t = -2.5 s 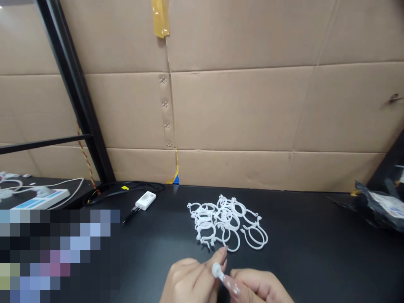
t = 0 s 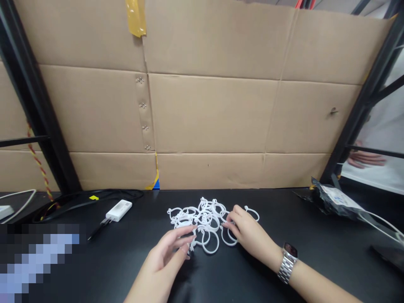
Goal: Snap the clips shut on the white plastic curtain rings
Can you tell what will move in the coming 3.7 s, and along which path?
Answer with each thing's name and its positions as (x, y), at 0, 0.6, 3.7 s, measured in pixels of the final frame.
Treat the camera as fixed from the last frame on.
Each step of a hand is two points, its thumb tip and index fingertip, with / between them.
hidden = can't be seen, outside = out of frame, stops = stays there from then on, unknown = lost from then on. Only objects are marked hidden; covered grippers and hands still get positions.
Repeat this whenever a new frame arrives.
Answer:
white plastic curtain ring: (227, 219) (203, 269) (192, 270)
left hand: (192, 238)/(195, 228) (202, 258)/(207, 246) (196, 253)/(205, 247)
right hand: (227, 220)/(229, 226) (206, 284)/(207, 287) (212, 275)/(199, 272)

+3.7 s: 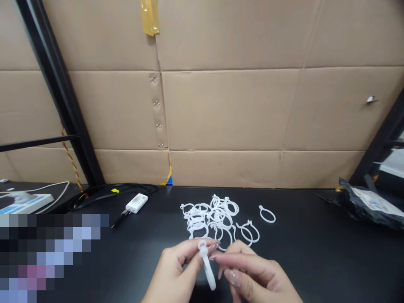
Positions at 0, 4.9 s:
left hand: (211, 250)/(220, 244) (213, 259)/(220, 256)
right hand: (228, 273)/(214, 268) (223, 258)/(222, 281)

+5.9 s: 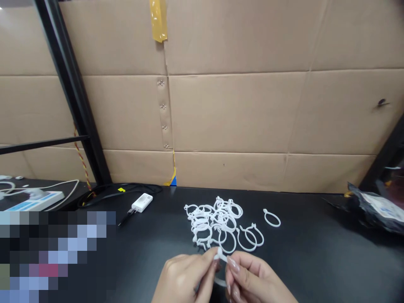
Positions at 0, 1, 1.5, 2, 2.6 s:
white plastic curtain ring: (222, 266) (227, 244) (280, 213) stops
left hand: (212, 262)/(222, 252) (215, 262)/(221, 239) (213, 268)/(224, 244) (213, 265)/(225, 244) (214, 259)/(228, 245)
right hand: (230, 261)/(230, 285) (236, 238)/(233, 257) (276, 208)/(278, 208) (248, 236)/(256, 234) (248, 236)/(251, 234)

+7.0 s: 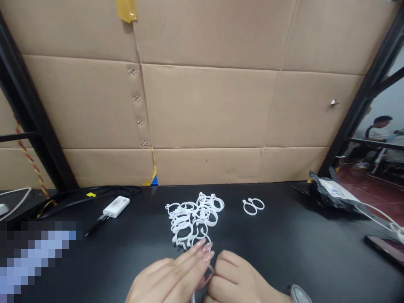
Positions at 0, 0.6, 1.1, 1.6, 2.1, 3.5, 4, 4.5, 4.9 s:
white plastic curtain ring: (202, 282) (203, 282) (198, 273) (205, 293) (199, 290) (195, 263) (195, 272) (195, 263) (209, 232)
left hand: (198, 277)/(212, 262) (193, 277)/(210, 260) (192, 268)/(203, 246) (200, 292)/(213, 265) (190, 279)/(207, 262) (195, 255)/(200, 269) (196, 263)/(204, 257) (197, 257)/(205, 273) (202, 257)/(205, 234)
right hand: outside outside (206, 276)/outside outside outside (202, 257)/(203, 292) unknown

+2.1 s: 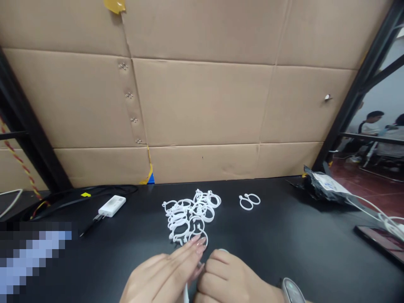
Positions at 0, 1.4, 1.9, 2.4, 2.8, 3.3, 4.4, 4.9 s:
white plastic curtain ring: (192, 284) (189, 258) (189, 267) (190, 259) (203, 228) (237, 206) (233, 209) (233, 209)
white plastic curtain ring: (222, 251) (222, 251) (222, 251) (222, 251) (222, 251) (222, 251) (218, 260) (211, 242)
left hand: (185, 274)/(201, 257) (191, 250)/(196, 264) (191, 258)/(200, 253) (193, 253)/(201, 267) (197, 252)/(200, 230) (191, 240)/(195, 226) (172, 215)/(196, 221) (170, 215)/(194, 220)
right hand: outside (197, 252)/(198, 285) unknown

